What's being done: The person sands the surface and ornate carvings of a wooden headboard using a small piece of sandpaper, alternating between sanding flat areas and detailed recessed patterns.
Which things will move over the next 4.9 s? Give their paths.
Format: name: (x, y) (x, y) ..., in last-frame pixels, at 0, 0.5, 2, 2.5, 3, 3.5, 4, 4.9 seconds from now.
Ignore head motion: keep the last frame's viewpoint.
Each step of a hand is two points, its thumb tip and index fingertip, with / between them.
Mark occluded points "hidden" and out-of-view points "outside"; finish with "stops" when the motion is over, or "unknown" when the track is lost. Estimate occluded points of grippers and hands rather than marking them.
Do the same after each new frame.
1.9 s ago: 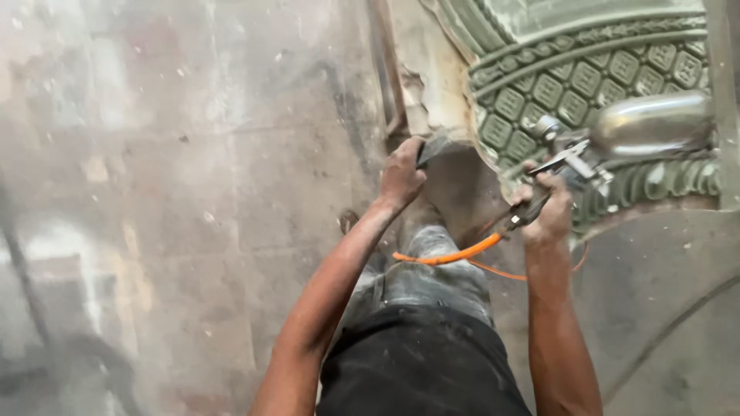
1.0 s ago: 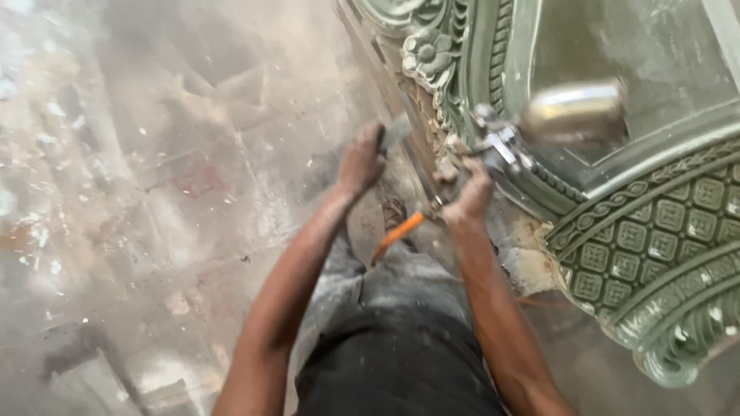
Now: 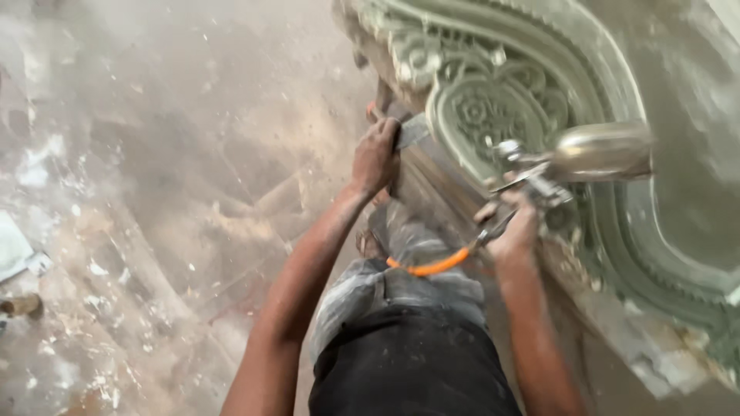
metal spray gun with orange hose: (546, 170) (546, 53) (520, 250) (593, 204) (739, 360) outside outside outside
small grey sandpaper piece: (412, 131) (415, 36) (376, 26) (463, 65) (579, 128) (587, 131) (586, 130) (580, 109)
left hand: (392, 136)/(395, 122) (400, 41)/(405, 18) (367, 17)/(372, 7) (454, 55)/(458, 45) (549, 117)/(579, 105) (586, 119)/(591, 105) (582, 115)/(588, 104) (576, 99)/(582, 83)
right hand: (511, 191)/(513, 174) (505, 95)/(488, 86) (478, 222)/(483, 221) (542, 196)/(549, 191) (711, 332)/(716, 326) outside outside outside

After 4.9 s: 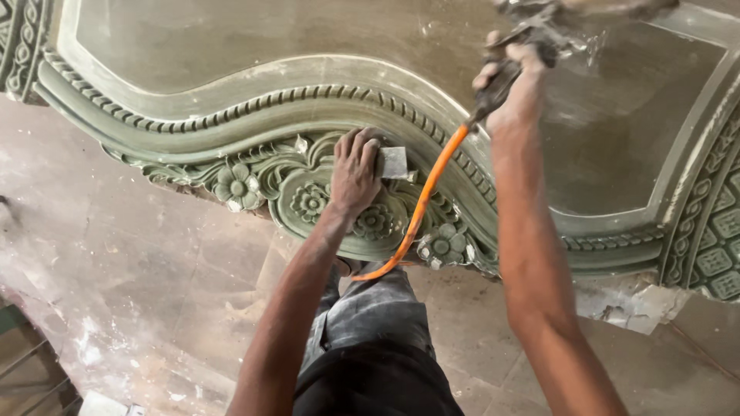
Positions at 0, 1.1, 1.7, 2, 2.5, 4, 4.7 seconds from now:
metal spray gun with orange hose: (549, 21) (536, 140) (473, 190) (285, 109) (68, 72) (294, 10) outside
small grey sandpaper piece: (392, 163) (307, 145) (261, 152) (155, 137) (7, 78) (26, 35) (21, 34)
left hand: (383, 156)/(377, 141) (297, 144)/(290, 132) (253, 163)/(254, 133) (154, 146)/(147, 119) (21, 80)/outside (19, 60)/(5, 39) (12, 59)/outside
right hand: (514, 51)/(508, 38) (497, 169)/(505, 156) (441, 197)/(445, 190) (269, 150)/(269, 145) (70, 116)/(68, 118) (272, 16)/outside outside

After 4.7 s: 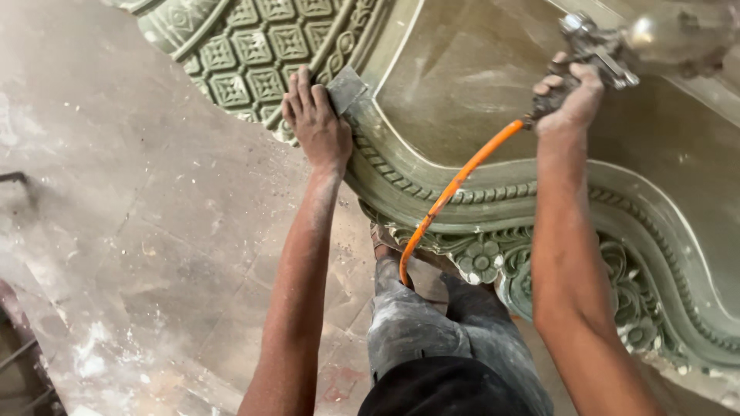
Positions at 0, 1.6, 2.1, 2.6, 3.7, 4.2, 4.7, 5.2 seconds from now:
metal spray gun with orange hose: (610, 49) hidden outside hidden outside outside outside hidden
small grey sandpaper piece: (345, 89) (286, 101) (293, 101) (294, 102) (301, 95) (472, 232) outside outside
left hand: (322, 108)/(320, 90) (296, 92)/(268, 104) (285, 113)/(271, 103) (287, 112)/(270, 107) (290, 106)/(278, 95) (448, 232)/(457, 208) (723, 376)/outside outside

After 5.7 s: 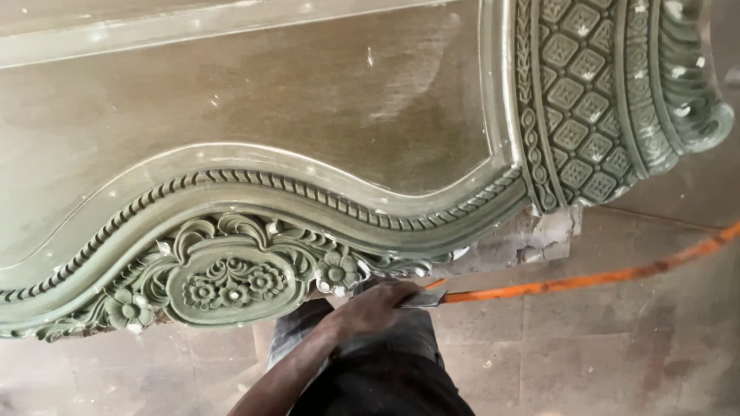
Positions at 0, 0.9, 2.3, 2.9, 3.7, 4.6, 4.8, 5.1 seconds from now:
metal spray gun with orange hose: hidden (611, 169) (248, 281) outside outside outside outside outside
small grey sandpaper piece: (423, 298) (400, 294) (278, 355) (37, 410) outside outside outside outside
left hand: (419, 309)/(424, 291) (379, 283)/(391, 264) (265, 347)/(275, 331) (19, 410)/(8, 401) outside outside outside outside
right hand: (696, 135)/(693, 129) (586, 223)/(587, 225) (293, 315)/(295, 298) outside outside outside outside outside

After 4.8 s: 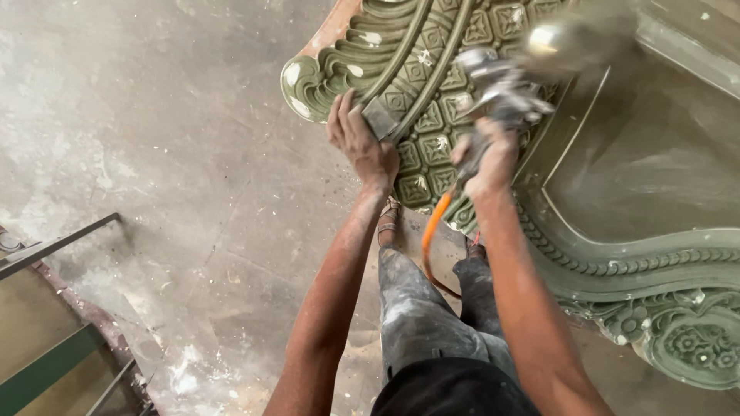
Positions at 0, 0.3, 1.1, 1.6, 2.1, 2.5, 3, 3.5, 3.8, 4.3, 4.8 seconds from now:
metal spray gun with orange hose: (515, 79) (455, 38) outside (634, 35) (617, 274) outside outside outside outside outside outside
small grey sandpaper piece: (379, 118) (360, 126) (348, 128) (360, 123) (483, 173) (592, 317) (720, 369) outside outside outside outside
left hand: (374, 124)/(367, 105) (356, 122)/(344, 101) (345, 117)/(346, 108) (353, 115)/(354, 109) (462, 174)/(476, 154) (572, 306)/(598, 295) (708, 362)/(724, 353) outside outside outside outside
right hand: (484, 124)/(482, 109) (432, 90)/(436, 89) (410, 24)/(407, 30) (588, 63)/(609, 66) (597, 309)/(587, 306) (712, 393)/(715, 390) outside outside outside outside outside

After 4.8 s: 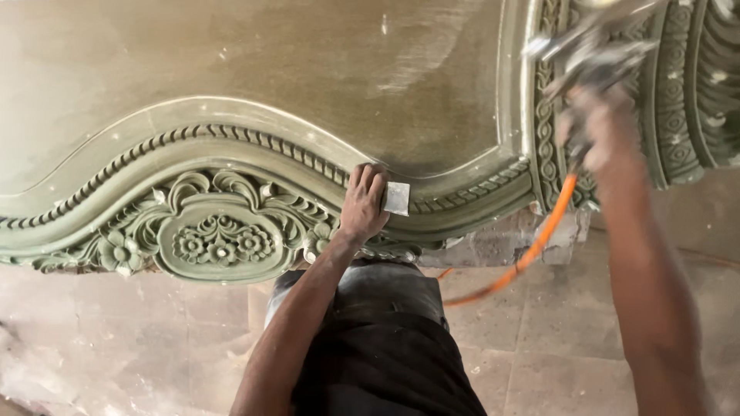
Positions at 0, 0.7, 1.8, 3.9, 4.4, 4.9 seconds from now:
metal spray gun with orange hose: (592, 49) (693, 44) (694, 69) hidden hidden hidden
small grey sandpaper piece: (397, 198) (401, 197) (472, 208) hidden hidden hidden
left hand: (387, 201)/(387, 177) (386, 201)/(389, 178) (456, 216)/(452, 206) outside outside outside
right hand: (576, 96)/(577, 81) (677, 85)/(680, 81) (488, 195)/(476, 171) unknown

